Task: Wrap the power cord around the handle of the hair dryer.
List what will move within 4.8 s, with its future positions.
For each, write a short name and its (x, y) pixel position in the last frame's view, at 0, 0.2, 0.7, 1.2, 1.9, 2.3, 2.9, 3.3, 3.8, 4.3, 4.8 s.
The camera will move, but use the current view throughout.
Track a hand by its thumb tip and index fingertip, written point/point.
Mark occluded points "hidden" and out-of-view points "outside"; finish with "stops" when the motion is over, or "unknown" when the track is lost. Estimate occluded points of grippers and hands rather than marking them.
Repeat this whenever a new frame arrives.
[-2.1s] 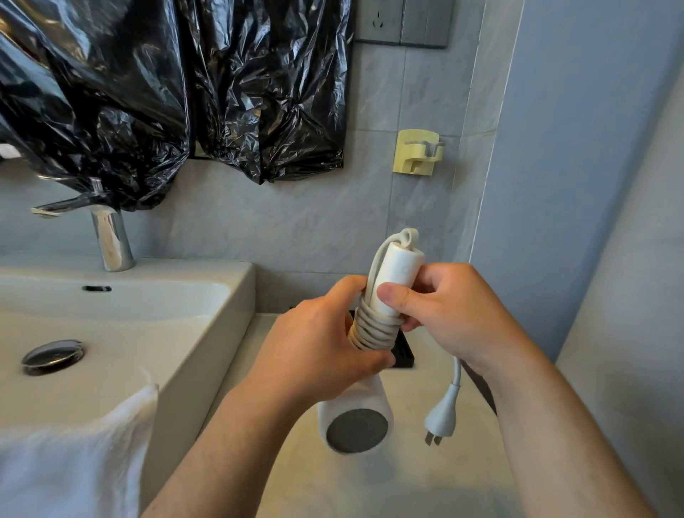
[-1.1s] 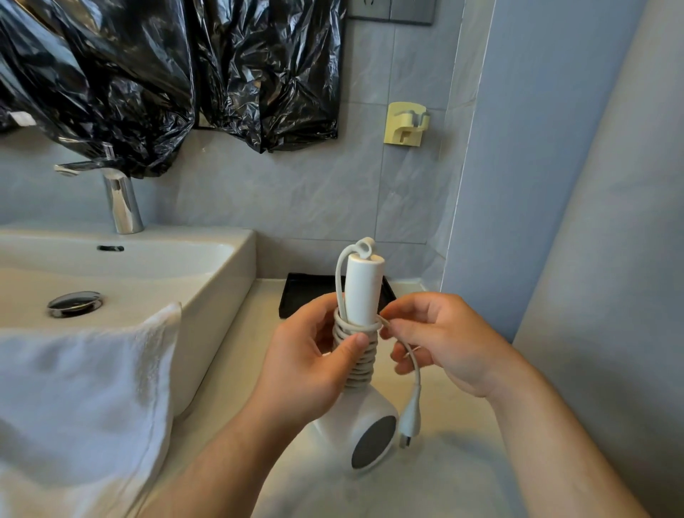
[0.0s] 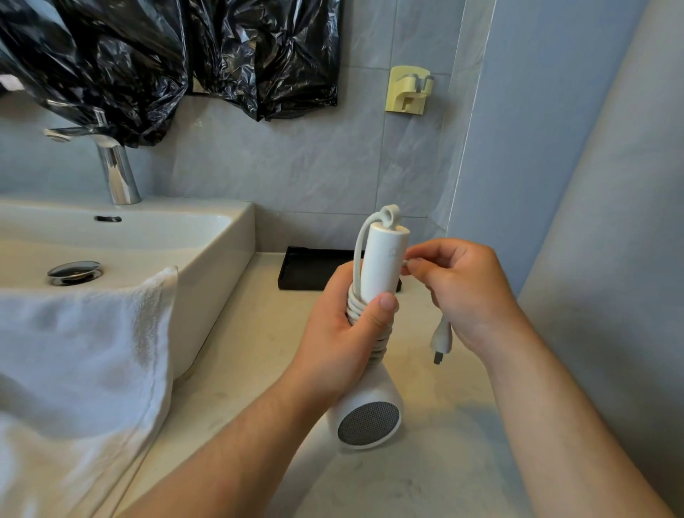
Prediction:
white hair dryer with power cord: (370, 350) (369, 351) (332, 326) (335, 328) (363, 347) (366, 345) (362, 347) (360, 341) (350, 333) (356, 334) (360, 335)
left hand: (397, 296)/(393, 282) (395, 298)/(394, 278) (355, 276)/(339, 282) (341, 269)/(341, 284) (359, 273)/(362, 285) (357, 281)/(365, 284) (360, 271)/(361, 290) (371, 284)/(353, 283) (367, 270)/(350, 271) (358, 275)/(357, 278) (365, 275)/(360, 268)
right hand: (410, 259)/(404, 253) (407, 260)/(402, 257) (399, 293)/(386, 292) (381, 247)/(379, 255) (371, 249)/(375, 256) (374, 250)/(379, 250) (376, 245)/(369, 245) (382, 245)/(402, 242) (370, 276)/(373, 264) (353, 264)/(354, 216) (402, 242)/(377, 227)

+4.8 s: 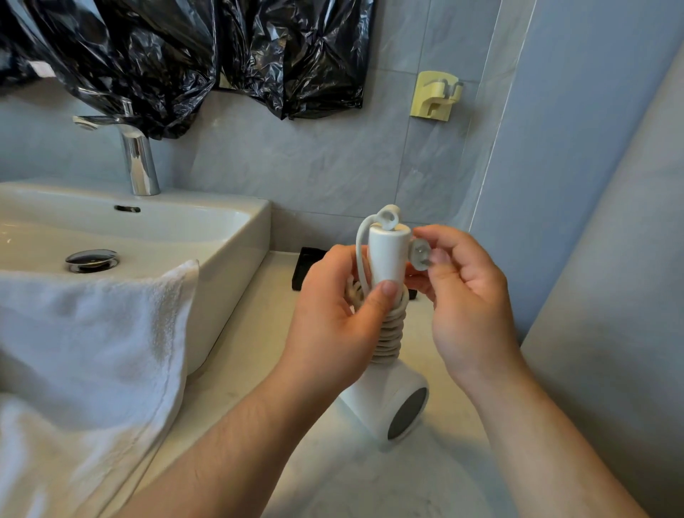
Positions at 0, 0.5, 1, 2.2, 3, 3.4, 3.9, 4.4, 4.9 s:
white hair dryer with power cord: (385, 344) (408, 353) (397, 345) (398, 331) (388, 347) (383, 347) (368, 344) (369, 348) (375, 353)
left hand: (393, 282)/(389, 274) (410, 295)/(400, 301) (384, 266)/(397, 276) (430, 306)/(444, 290) (410, 292)/(408, 257) (397, 299)/(405, 292) (381, 279)/(375, 275) (393, 282)/(397, 281) (404, 277)/(409, 276)
right hand: (433, 250)/(409, 232) (417, 250)/(413, 241) (416, 248)/(403, 236) (414, 254)/(404, 264) (443, 244)/(407, 253) (443, 241)/(442, 262) (493, 227)/(486, 244) (399, 276)/(405, 278) (418, 264)/(414, 262)

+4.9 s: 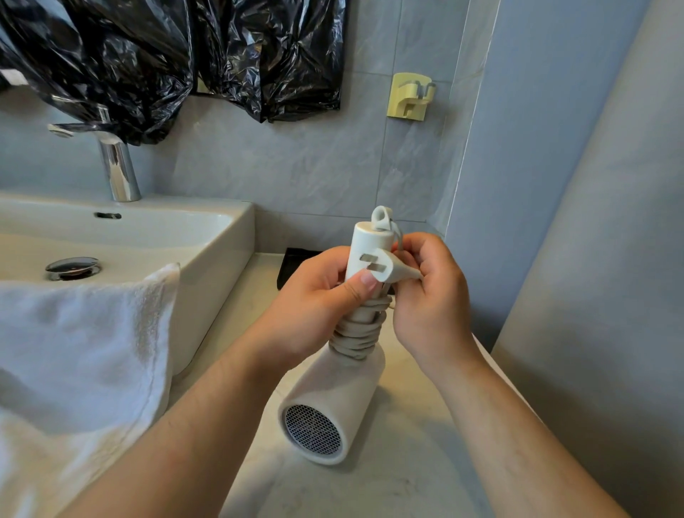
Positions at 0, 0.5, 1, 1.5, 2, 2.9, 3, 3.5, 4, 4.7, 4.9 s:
white hair dryer with power cord: (353, 344) (337, 341) (334, 337) (338, 339) (344, 340) (347, 344) (346, 344) (352, 348) (345, 350) stops
left hand: (376, 270)/(384, 270) (348, 288)/(335, 285) (344, 287)/(337, 278) (356, 281)/(340, 282) (368, 278)/(360, 275) (351, 275)/(354, 274) (354, 277)/(362, 271) (373, 278)/(374, 263) (365, 277)/(369, 264) (364, 267)/(369, 275) (361, 263)/(373, 269)
right hand: (392, 258)/(387, 256) (395, 298)/(382, 277) (396, 256)/(368, 271) (365, 261)/(381, 256) (364, 255)/(361, 264) (355, 265)/(346, 259) (354, 265)/(349, 258) (366, 267)/(378, 259) (373, 267)/(364, 255) (367, 266)/(365, 261) (364, 273)/(361, 263)

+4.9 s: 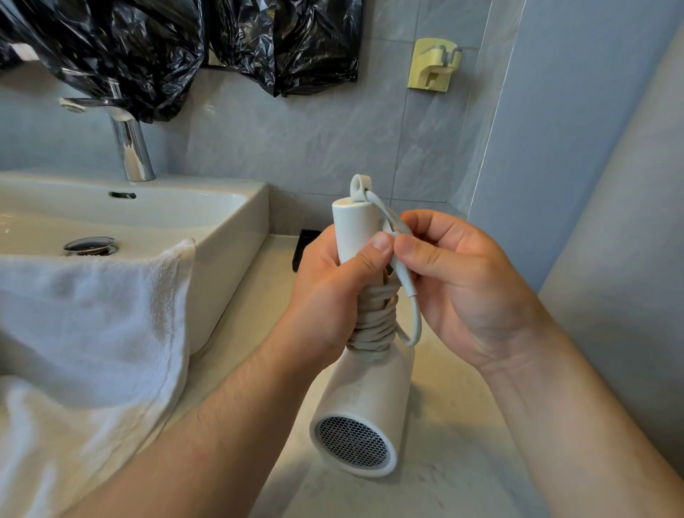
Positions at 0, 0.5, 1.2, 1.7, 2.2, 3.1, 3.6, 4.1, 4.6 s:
white hair dryer with power cord: (371, 334) (373, 333) (372, 335) (384, 352) (347, 350) (329, 346) (312, 331) (304, 328) (312, 294)
left hand: (389, 235)/(399, 245) (387, 250)/(393, 247) (380, 264)/(403, 252) (376, 236)/(398, 255) (340, 220)/(367, 235) (342, 214)/(340, 227) (277, 180)/(320, 190) (256, 184)/(304, 194) (214, 191)/(253, 186)
right hand: (392, 247)/(389, 235) (396, 239)/(394, 235) (400, 237)/(397, 219) (426, 211)/(423, 226) (392, 281)/(374, 295) (371, 295)/(365, 312) (348, 294)/(325, 313) (337, 341)/(339, 363) (357, 292)/(320, 328)

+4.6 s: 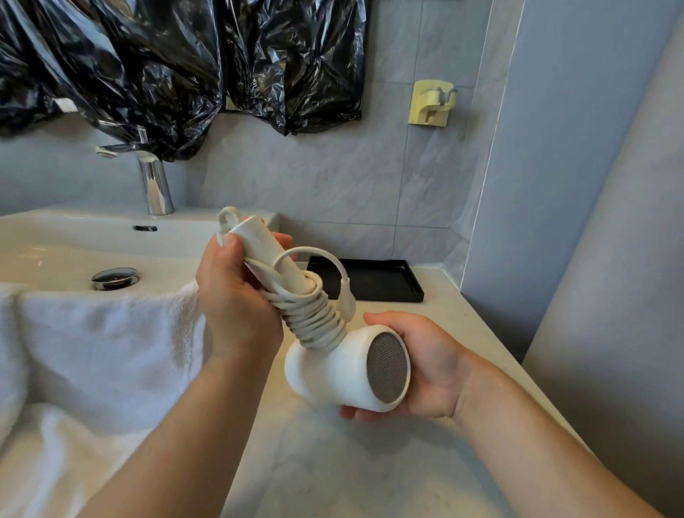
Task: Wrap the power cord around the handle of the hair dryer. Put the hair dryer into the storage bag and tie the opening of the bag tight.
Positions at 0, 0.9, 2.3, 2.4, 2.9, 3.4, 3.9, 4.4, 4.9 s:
white hair dryer with power cord: (318, 326) (359, 311) (207, 164) (114, 127) outside outside outside outside outside
left hand: (232, 235)/(265, 229) (291, 270)/(295, 276) (57, 127)/(80, 142) outside unknown
right hand: (361, 323)/(326, 357) (403, 295)/(386, 305) (282, 141)/(283, 170) (194, 86)/(205, 145) outside outside outside outside outside

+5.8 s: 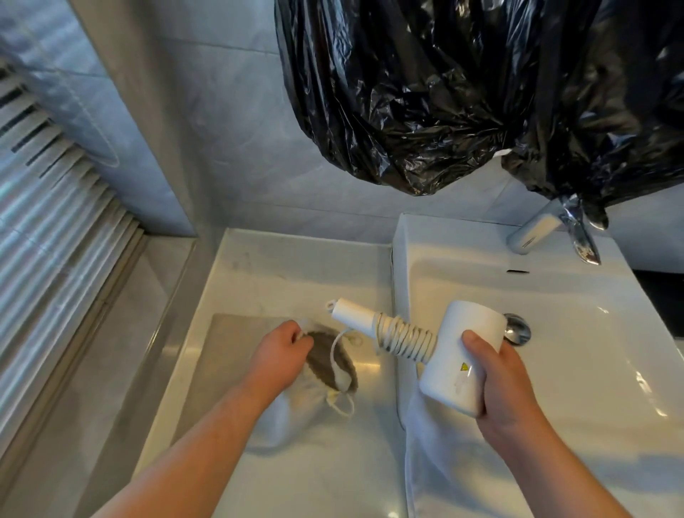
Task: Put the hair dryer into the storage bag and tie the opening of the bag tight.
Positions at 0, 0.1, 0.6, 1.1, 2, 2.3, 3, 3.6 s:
white hair dryer with power cord: (419, 344) (409, 354) (381, 381) (370, 388) (336, 407) (321, 423) (318, 451) (321, 466)
beige drawstring storage bag: (251, 379) (252, 379) (242, 368) (239, 359) (257, 347) (259, 350) (271, 364) (274, 370)
left hand: (305, 339)/(298, 348) (308, 335)/(299, 348) (309, 327)/(297, 339) (312, 332)/(311, 338) (321, 373)/(330, 368) (326, 375)/(321, 379) (281, 451)/(267, 436) (306, 464)/(304, 466)
right hand: (461, 338)/(460, 332) (447, 347)/(452, 343) (412, 379)/(439, 363) (397, 397)/(432, 368) (335, 395)/(369, 375) (328, 407)/(357, 402) (351, 419)/(361, 401) (348, 415)/(345, 401)

